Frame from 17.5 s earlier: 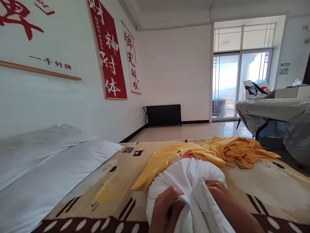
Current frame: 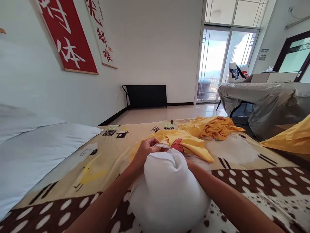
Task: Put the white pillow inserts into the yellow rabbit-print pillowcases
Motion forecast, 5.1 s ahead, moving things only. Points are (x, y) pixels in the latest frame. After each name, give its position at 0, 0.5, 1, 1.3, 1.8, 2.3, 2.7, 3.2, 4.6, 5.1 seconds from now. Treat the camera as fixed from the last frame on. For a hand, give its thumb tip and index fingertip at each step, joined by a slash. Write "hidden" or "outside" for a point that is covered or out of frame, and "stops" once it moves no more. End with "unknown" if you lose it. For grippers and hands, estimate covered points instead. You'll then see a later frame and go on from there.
white pillow insert: (172, 188) (173, 181) (177, 185) (178, 182) (172, 180) (178, 183) (178, 180) (173, 176) (191, 168) (190, 169)
left hand: (163, 147)/(159, 146) (170, 154)/(166, 143) (172, 161)/(170, 151) (173, 155)/(170, 150) (168, 142)/(168, 144) (171, 155)/(166, 153) (167, 151)/(162, 149) (157, 156)/(151, 153) (156, 170)/(160, 171) (156, 155)/(156, 149)

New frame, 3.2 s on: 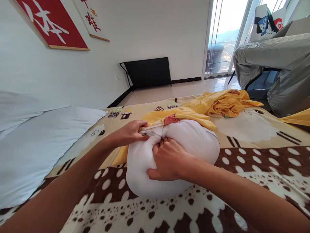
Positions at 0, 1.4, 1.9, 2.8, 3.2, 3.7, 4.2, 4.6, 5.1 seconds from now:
white pillow insert: (170, 157) (190, 152) (189, 153) (186, 162) (187, 168) (157, 180) (144, 183) (137, 184) (127, 178)
yellow rabbit-print pillowcase: (167, 118) (164, 116) (166, 116) (160, 121) (158, 121) (152, 113) (144, 118) (134, 114) (114, 104)
left hand: (151, 138)/(145, 135) (146, 155)/(153, 155) (152, 135)/(152, 129) (132, 155)/(141, 152) (137, 168)/(146, 160) (178, 127)/(184, 119) (107, 105)/(114, 103) (130, 133)/(135, 136) (106, 133)/(112, 136)
right hand: (148, 172)/(158, 156) (158, 159)/(161, 135) (161, 161)/(163, 138) (139, 172)/(140, 160) (215, 161)/(213, 138) (144, 227)/(140, 169) outside/(109, 191) outside/(88, 196) (107, 207)/(109, 165)

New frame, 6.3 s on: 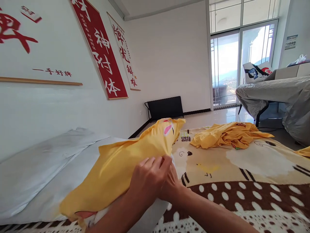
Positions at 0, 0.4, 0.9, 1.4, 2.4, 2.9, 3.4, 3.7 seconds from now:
white pillow insert: (143, 201) (153, 175) (186, 177) (188, 179) (193, 182) (194, 175) (198, 159) (201, 163)
yellow rabbit-print pillowcase: (128, 165) (141, 118) (214, 134) (225, 155) (233, 142) (226, 136) (227, 125) (224, 125)
left hand: (159, 164)/(165, 166) (129, 138)/(144, 134) (150, 152)/(150, 145) (147, 140)/(147, 135) (157, 139)/(158, 136) (157, 151)/(159, 145) (165, 138)/(166, 138) (165, 137)/(167, 132)
right hand: (147, 173)/(146, 166) (139, 130)/(143, 115) (175, 142)/(174, 136) unknown

